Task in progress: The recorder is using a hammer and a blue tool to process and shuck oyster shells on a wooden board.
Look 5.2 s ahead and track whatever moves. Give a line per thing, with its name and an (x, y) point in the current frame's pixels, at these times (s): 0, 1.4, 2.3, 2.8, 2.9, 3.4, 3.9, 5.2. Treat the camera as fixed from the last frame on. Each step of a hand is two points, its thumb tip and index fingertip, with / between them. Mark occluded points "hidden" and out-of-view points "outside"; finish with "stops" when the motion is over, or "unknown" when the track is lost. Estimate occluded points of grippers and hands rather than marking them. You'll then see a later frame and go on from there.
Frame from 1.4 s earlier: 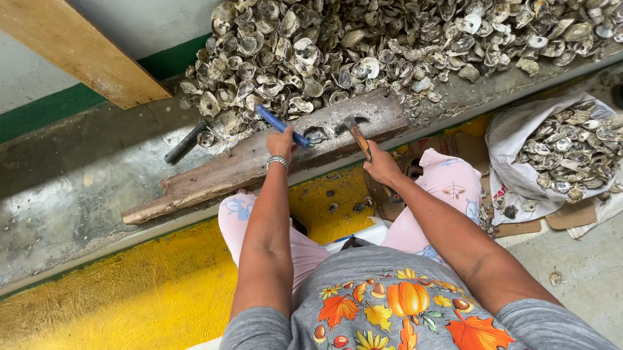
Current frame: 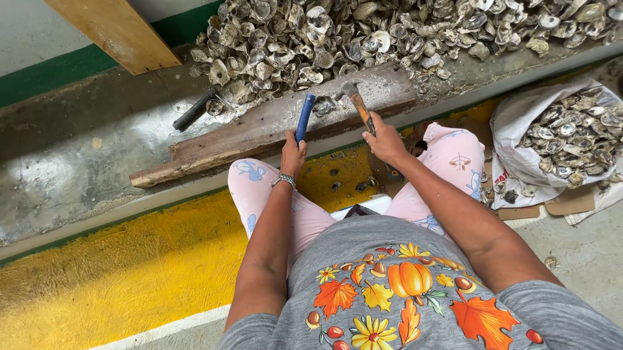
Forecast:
blue-handled punch tool: (304, 119) (307, 118) (306, 124) (321, 132) (314, 128) (296, 125) (292, 121) (290, 114)
claw hammer with orange and black handle: (363, 111) (377, 100) stops
oyster shell: (323, 105) (325, 109) (335, 117) (329, 142) (326, 142) (415, 111) hidden hidden
left hand: (301, 140)/(295, 131) (309, 137)/(304, 129) (310, 142)/(301, 138) (318, 146)/(313, 141) (316, 146)/(312, 143) (302, 147)/(301, 140) (302, 139)/(297, 141) (301, 129)/(296, 131)
right hand: (365, 133)/(371, 111) (331, 106)/(338, 101) (345, 115)/(350, 114) (337, 140)/(339, 139) (336, 140)/(339, 140) (435, 108)/(434, 103) (485, 138)/(484, 137) (360, 22)/(360, 17)

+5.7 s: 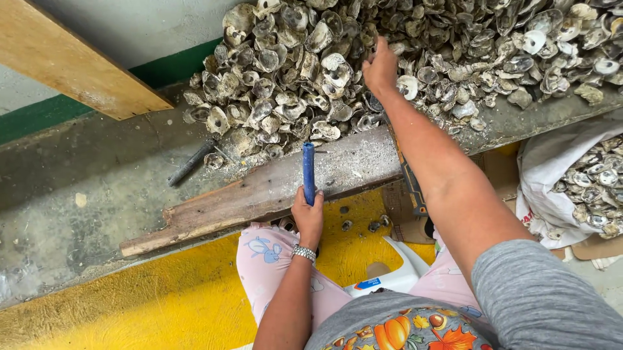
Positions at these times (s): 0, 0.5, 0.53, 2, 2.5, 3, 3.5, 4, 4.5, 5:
blue-handled punch tool: (309, 174) (309, 172) (310, 173) (329, 188) (336, 188) (335, 188) (334, 188) (351, 199) (327, 190) (317, 187)
claw hammer with orange and black handle: (404, 163) (404, 163) (404, 163) (404, 163) (406, 167) (413, 205) (402, 187) (412, 170) (416, 182) (416, 182)
oyster shell: hidden (368, 71) (369, 72) (341, 179) (341, 179) (341, 179) (341, 179) (376, 186) (400, 186) hidden
left hand: (320, 192)/(315, 193) (320, 190)/(315, 192) (321, 190)/(315, 192) (327, 203)/(318, 200) (333, 206)/(321, 198) (330, 205)/(320, 199) (330, 204)/(321, 199) (343, 217)/(335, 204) (325, 211)/(319, 203) (318, 206)/(312, 202)
right hand: (367, 63)/(376, 38) (377, 73)/(370, 67) (378, 71)/(371, 66) (376, 160)/(379, 153) (401, 189)/(409, 190) (413, 231)/(423, 211) (399, 208)/(407, 188) (399, 170)/(410, 154) (407, 177)/(407, 168) (556, 190)/(553, 188)

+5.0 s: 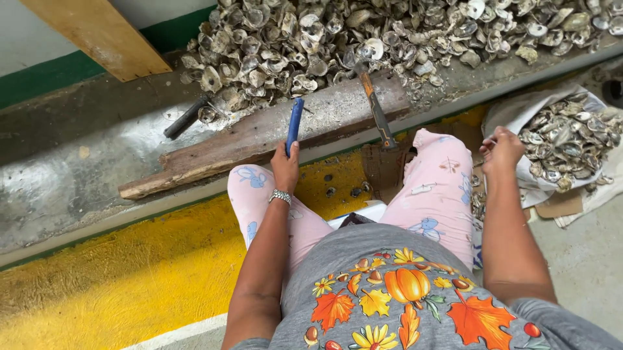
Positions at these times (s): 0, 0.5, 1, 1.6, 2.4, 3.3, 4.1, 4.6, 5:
blue-handled punch tool: (294, 126) (281, 125) (281, 123) (281, 122) (276, 120) (273, 116) (287, 123) (313, 128) (312, 126)
claw hammer with orange and black handle: (375, 105) (375, 105) (375, 105) (383, 95) (377, 91) (377, 91) (379, 106) (379, 85) (359, 132)
oyster shell: hidden hidden hidden hidden hidden (288, 52) (317, 113) stops
left hand: (295, 142)/(290, 143) (292, 142)/(285, 143) (291, 139)/(285, 142) (291, 137)/(286, 142) (283, 134)/(288, 139) (281, 130)/(286, 136) (289, 138)/(287, 139) (310, 144)/(304, 141) (309, 143)/(301, 140)
right hand: (503, 129)/(501, 128) (402, 113)/(400, 109) (366, 147)/(363, 143) (396, 126)/(396, 108) (294, 78)/(291, 72) (303, 55)/(306, 50) (385, 129)/(401, 110) (379, 124)/(386, 116) (373, 163)/(377, 159)

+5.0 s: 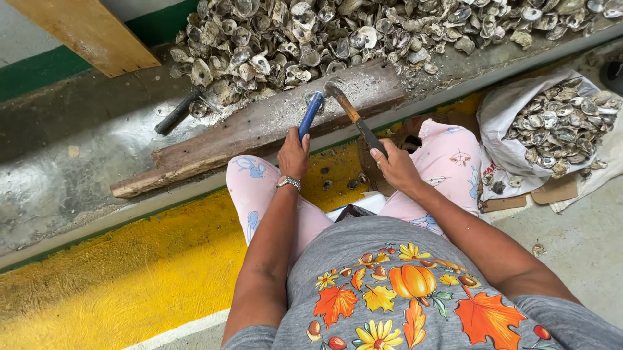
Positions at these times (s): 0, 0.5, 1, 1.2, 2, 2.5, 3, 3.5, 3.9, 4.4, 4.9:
blue-handled punch tool: (309, 117) (306, 117) (307, 116) (289, 111) (274, 116) (270, 119) (262, 123) (259, 119) (256, 120) (261, 114) (261, 115)
claw hammer with orange and black handle: (357, 121) (346, 120) (362, 84) (364, 88) (370, 90) stops
oyster shell: (313, 101) (313, 101) (313, 101) (313, 101) (578, 64) hidden hidden hidden hidden hidden hidden
left hand: (306, 135)/(298, 131) (306, 136)/(297, 134) (306, 134)/(298, 133) (291, 131)/(286, 131) (281, 133)/(279, 136) (278, 134)/(278, 138) (273, 136)/(272, 140) (271, 132)/(273, 138) (267, 131)/(270, 138) (273, 130)/(276, 135) (273, 129)/(275, 134)
right hand: (372, 152)/(376, 148) (362, 149)/(370, 147) (370, 109)/(380, 95) (350, 118)/(353, 102) (523, 94)/(547, 77) (380, 111)/(378, 104) (360, 141)/(359, 138) (283, 111)/(277, 91) (271, 94)/(270, 71) (300, 79)/(294, 58) (315, 58)/(312, 45)

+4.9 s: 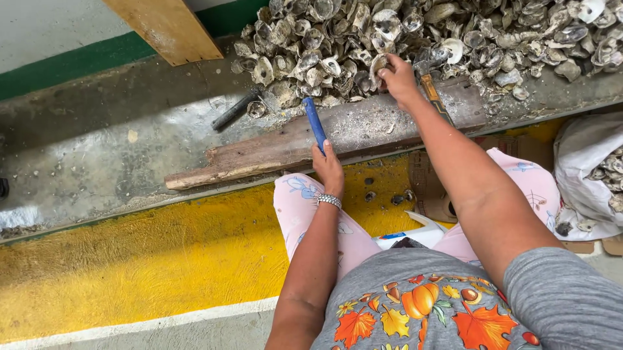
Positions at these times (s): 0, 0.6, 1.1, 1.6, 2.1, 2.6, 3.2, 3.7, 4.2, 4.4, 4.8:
blue-handled punch tool: (315, 125) (315, 126) (315, 125) (350, 124) (351, 124) (353, 126) (353, 127) (356, 126) (357, 126) (373, 136) (369, 134)
claw hammer with orange and black handle: (438, 108) (438, 108) (438, 108) (427, 109) (427, 105) (414, 123) (393, 132) (397, 125) (429, 106) stops
oyster shell: (378, 68) (354, 70) (369, 78) (372, 118) (372, 118) (372, 118) (372, 118) (372, 118) (372, 118) (396, 125) (395, 131)
left hand: (325, 141)/(326, 145) (326, 140)/(326, 145) (326, 139)/(326, 144) (348, 143)/(342, 139) (350, 142)/(343, 138) (350, 143)/(343, 137) (350, 145)/(342, 137) (352, 146)/(344, 138) (352, 146)/(346, 138) (362, 154)/(355, 142) (360, 152)/(355, 141)
right hand: (380, 70)/(379, 56) (355, 68)/(349, 52) (377, 73)/(376, 69) (430, 136)/(446, 116) (431, 127)/(426, 133) (417, 159)/(422, 151) (405, 161)/(416, 159) (408, 158)/(418, 156) (429, 129)/(446, 116) (404, 123)/(408, 111) (399, 128)/(402, 122)

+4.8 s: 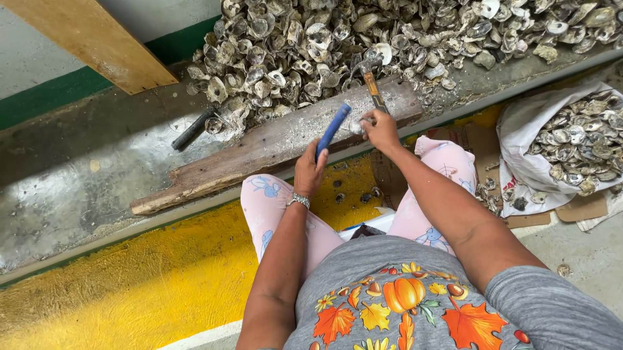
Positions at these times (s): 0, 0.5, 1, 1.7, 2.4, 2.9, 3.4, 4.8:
blue-handled punch tool: (332, 130) (333, 132) (327, 130) (278, 125) (281, 126) (280, 127) (282, 124) (285, 124)
left hand: (326, 148)/(321, 138) (326, 150)/(320, 139) (321, 148)/(315, 139) (282, 142)/(287, 142) (297, 142)/(290, 141) stops
right hand: (361, 122)/(363, 117) (361, 121)/(359, 110) (370, 121)/(366, 111) (471, 101)/(470, 96) (422, 92)/(421, 91) (430, 72)/(426, 68) (407, 52)/(406, 44) (368, 48)/(374, 29)

